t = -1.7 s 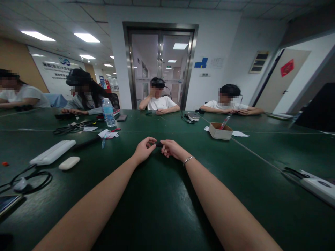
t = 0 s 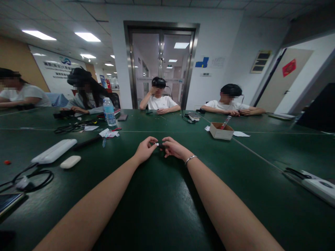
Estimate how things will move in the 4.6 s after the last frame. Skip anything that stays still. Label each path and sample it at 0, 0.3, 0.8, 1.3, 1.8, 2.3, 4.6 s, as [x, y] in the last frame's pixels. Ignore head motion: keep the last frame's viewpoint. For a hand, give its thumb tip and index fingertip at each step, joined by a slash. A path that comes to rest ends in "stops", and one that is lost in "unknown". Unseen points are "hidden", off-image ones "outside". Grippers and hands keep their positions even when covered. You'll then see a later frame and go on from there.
black binder clip: [6, 238] [6, 238] [6, 238] [6, 238] [6, 238] [6, 238] [121, 164]
left hand: [157, 145]/[157, 141] [156, 145]/[157, 142] [156, 142]/[158, 144] [156, 143]/[159, 143] [157, 143]/[159, 144] [156, 144]/[159, 144] [123, 166]/[126, 166]

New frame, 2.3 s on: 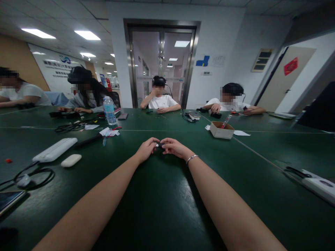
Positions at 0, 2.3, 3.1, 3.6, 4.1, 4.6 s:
black binder clip: [160, 146] hidden hidden hidden [307, 214] [307, 214]
black binder clip: [7, 236] [121, 162] [156, 145] [156, 144] stops
left hand: [156, 143]/[160, 142] [124, 164]/[126, 165] [161, 145]/[161, 146] [161, 146]/[161, 145] [161, 145]/[158, 144] [157, 139]/[155, 139]

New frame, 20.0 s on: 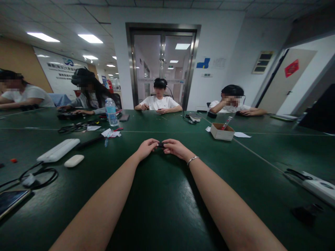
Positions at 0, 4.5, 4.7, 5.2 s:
black binder clip: [305, 213] [164, 142] stops
left hand: [158, 144]/[159, 143] [120, 155]/[121, 144] [157, 143]/[157, 136] [162, 143]/[159, 146]

